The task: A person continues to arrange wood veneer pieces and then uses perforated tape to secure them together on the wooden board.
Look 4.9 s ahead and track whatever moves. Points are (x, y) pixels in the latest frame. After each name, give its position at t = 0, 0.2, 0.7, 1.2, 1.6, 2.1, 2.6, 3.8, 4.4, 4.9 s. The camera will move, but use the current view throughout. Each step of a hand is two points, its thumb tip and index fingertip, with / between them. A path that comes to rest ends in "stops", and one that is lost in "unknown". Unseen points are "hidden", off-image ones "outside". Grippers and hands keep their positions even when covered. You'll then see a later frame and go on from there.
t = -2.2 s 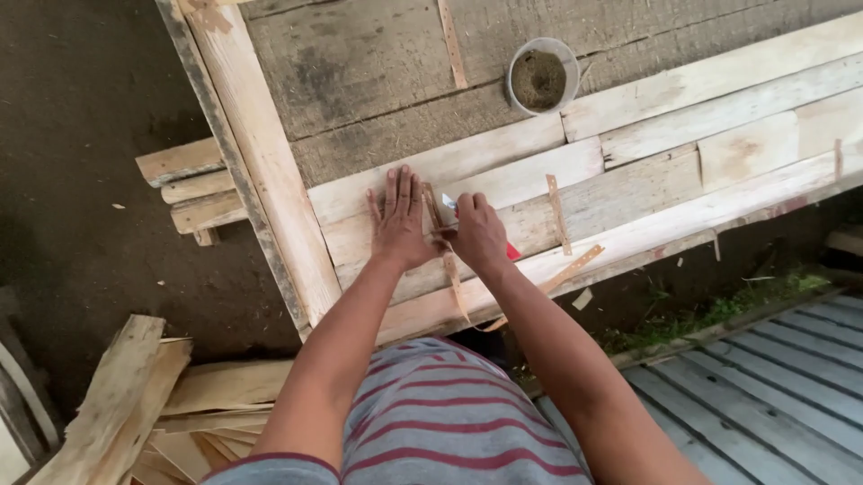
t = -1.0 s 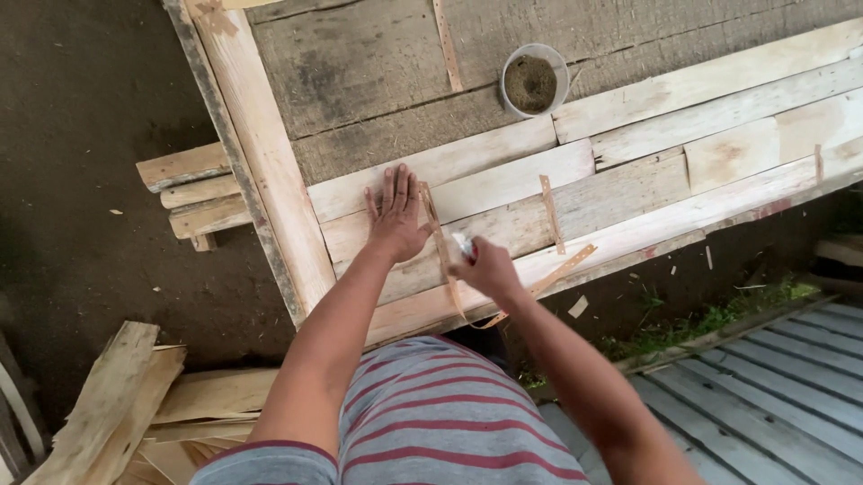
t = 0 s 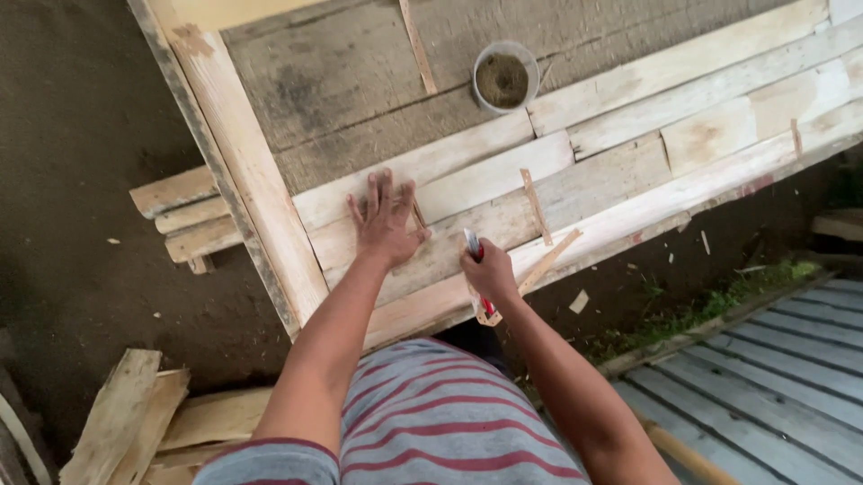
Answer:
red utility knife: (480, 273) (480, 276) (480, 273) (505, 279) (561, 258) (627, 206) (640, 187) (638, 193) (610, 191) (573, 149)
perforated brown tape strip: (488, 321) (487, 322) (482, 316) (490, 319) (545, 282) (613, 242) (639, 231) (622, 202) (576, 159) (557, 132)
left hand: (431, 234)/(410, 182) (427, 230)/(419, 191) (412, 232)/(408, 196) (434, 224)/(431, 185) (505, 211)/(509, 172) (561, 156)/(551, 124) (559, 156)/(548, 126) (605, 155)/(601, 152) (539, 90)/(532, 89) (501, 41)/(479, 17)
right hand: (463, 257)/(475, 262) (463, 259)/(474, 263) (463, 256)/(468, 255) (488, 257)/(493, 249) (549, 235)/(552, 230) (615, 183)/(616, 181) (623, 170)/(623, 168) (614, 170)/(614, 169) (583, 171)/(584, 176) (551, 127)/(550, 134)

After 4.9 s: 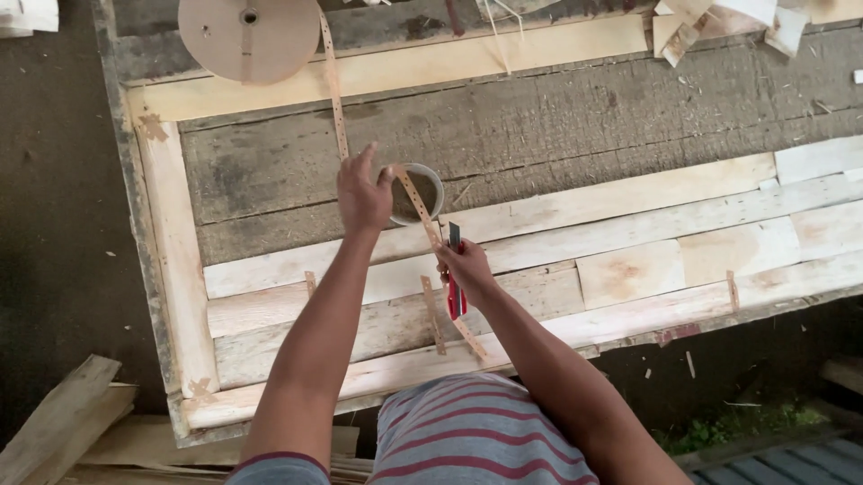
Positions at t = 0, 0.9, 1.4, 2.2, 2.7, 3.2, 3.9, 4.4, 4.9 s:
red utility knife: (456, 271) (451, 263) (451, 259) (509, 329) (522, 346) stops
perforated brown tape strip: (438, 253) (435, 242) (437, 241) (487, 294) (503, 309) (498, 308) stops
left hand: (389, 168)/(371, 146) (419, 216)/(421, 196) (400, 231)/(427, 198) (409, 226)/(429, 192) (464, 264)/(455, 251) (459, 237)/(459, 226) (471, 238)/(468, 237) stops
right hand: (435, 247)/(437, 253) (433, 239)/(434, 244) (433, 235)/(436, 241) (490, 304)/(491, 309) (507, 318)/(507, 322) (508, 324)/(510, 332) (507, 324)/(508, 331) (506, 328)/(508, 338) (501, 327)/(501, 336)

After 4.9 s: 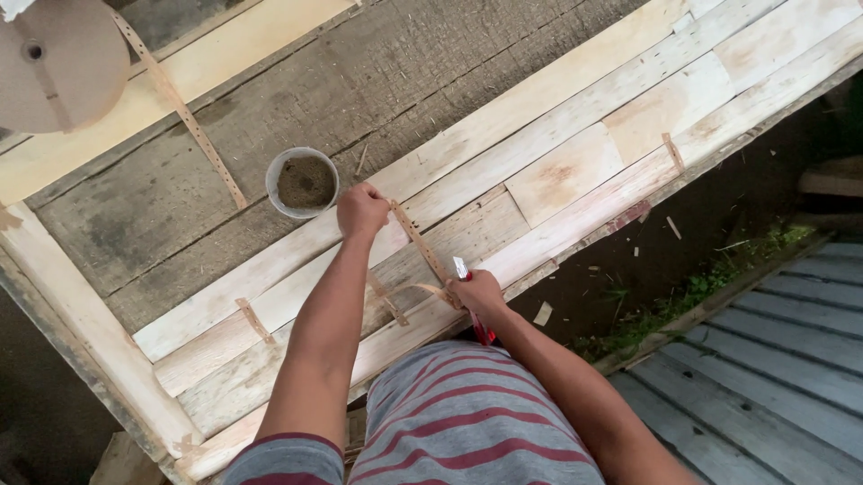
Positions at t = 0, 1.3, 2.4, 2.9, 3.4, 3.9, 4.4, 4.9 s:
red utility knife: (472, 302) (472, 304) (474, 307) (476, 309) (480, 292) (461, 245) (476, 240) (427, 232)
perforated brown tape strip: (438, 269) (442, 275) (444, 282) (440, 279) (442, 279) (452, 283) stops
left hand: (385, 204)/(385, 204) (426, 241)/(400, 199) (434, 280)/(426, 240) (435, 273)/(430, 268) stops
right hand: (448, 285)/(453, 293) (451, 288)/(456, 291) (448, 292)/(454, 297) (457, 295)/(458, 300) (446, 293)/(453, 289) (464, 250)/(471, 245) (455, 249)/(458, 248) (429, 242)/(437, 233)

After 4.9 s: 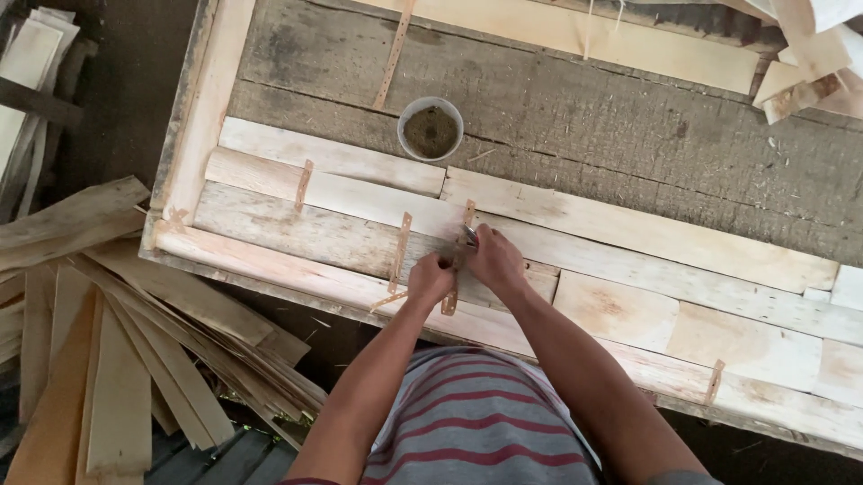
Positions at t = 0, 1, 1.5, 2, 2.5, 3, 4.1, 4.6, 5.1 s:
red utility knife: (472, 238) (482, 200) (506, 228) (499, 291) (507, 296) (515, 270) (478, 176) (477, 179) (525, 251)
perforated brown tape strip: (449, 299) (448, 298) (446, 287) (474, 244) (474, 232) (473, 211) (452, 149) (456, 157) (481, 196)
left hand: (452, 269)/(451, 269) (448, 271)/(451, 273) (457, 261)/(454, 255) (477, 200)/(473, 197) (461, 169)/(457, 170) (448, 158)/(425, 143) (446, 169)/(447, 125) (449, 169)/(447, 127) (440, 166)/(449, 124)
right hand: (467, 246)/(479, 247) (469, 201)/(485, 202) (482, 208)/(491, 214) (474, 267)/(478, 264) (482, 274)/(484, 272) (491, 251)/(494, 252) (458, 161)/(467, 165) (462, 163)/(467, 166) (501, 231)/(505, 240)

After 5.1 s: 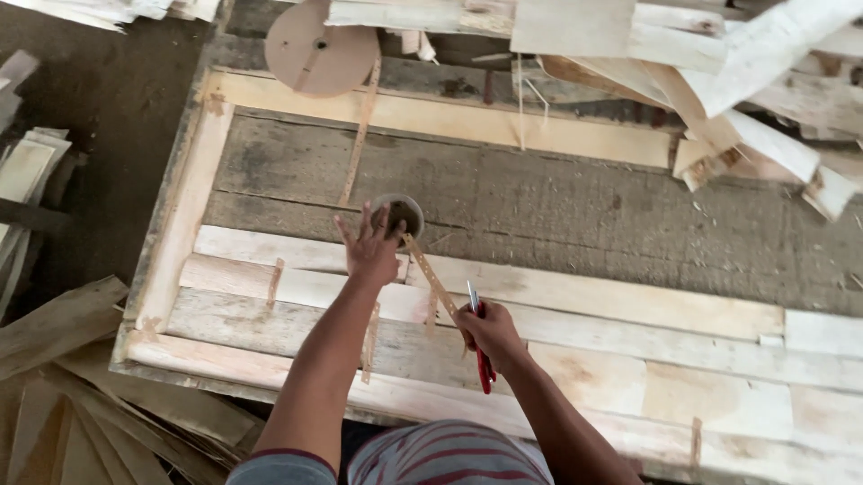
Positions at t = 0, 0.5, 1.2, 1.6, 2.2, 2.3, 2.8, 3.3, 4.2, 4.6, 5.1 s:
red utility knife: (480, 337) (503, 412) (512, 474) (531, 480) (539, 480) (536, 478) stops
perforated brown tape strip: (437, 286) (487, 352) (506, 408) (519, 407) (527, 413) (526, 412) (525, 410) (526, 409) (524, 410) (527, 424) (527, 427)
left hand: (399, 259)/(403, 221) (441, 306)/(443, 296) (509, 328)/(505, 316) (530, 331)/(529, 325) (525, 334)/(524, 331) (524, 334)/(523, 332) (524, 335)/(524, 332) (523, 335)/(521, 333) (524, 326)/(521, 325) (575, 389)/(585, 350) (575, 401)/(590, 359)
right hand: (456, 320)/(461, 328) (488, 379)/(488, 391) (503, 440)/(502, 443) (522, 446)/(520, 445) (529, 450)/(528, 450) (528, 447)/(526, 447) (524, 442)/(523, 447) (525, 443)/(524, 447) stops

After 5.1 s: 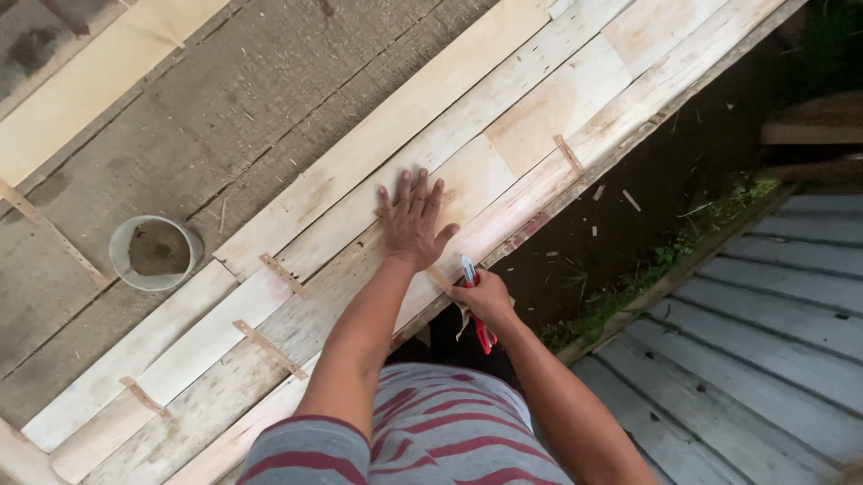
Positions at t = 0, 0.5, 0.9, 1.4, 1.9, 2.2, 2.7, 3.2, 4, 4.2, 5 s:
red utility knife: (477, 306) (473, 305) (475, 303) (473, 312) (478, 301) (485, 276) (510, 253) (451, 266) (426, 254) (426, 253) (377, 193)
perforated brown tape strip: (444, 283) (445, 287) (431, 273) (434, 283) (437, 283) (435, 279) (446, 280) (450, 290) (458, 297) (458, 297) (449, 286)
left hand: (459, 226)/(442, 180) (464, 235)/(451, 191) (402, 246)/(370, 209) (402, 264)/(392, 223) (435, 274)/(430, 280) (441, 281)/(436, 285) (441, 278)/(439, 282) (445, 277)/(439, 277) (448, 283)/(444, 288) (448, 285)/(445, 285) (440, 284)/(435, 265)
right hand: (450, 293)/(461, 292) (447, 292)/(458, 289) (448, 295)/(460, 288) (444, 302)/(456, 296) (442, 288)/(453, 287) (457, 272)/(466, 264) (450, 273)/(455, 268) (466, 267)/(466, 263) (429, 265)/(440, 249) (435, 269)/(441, 252) (373, 222)/(388, 199)

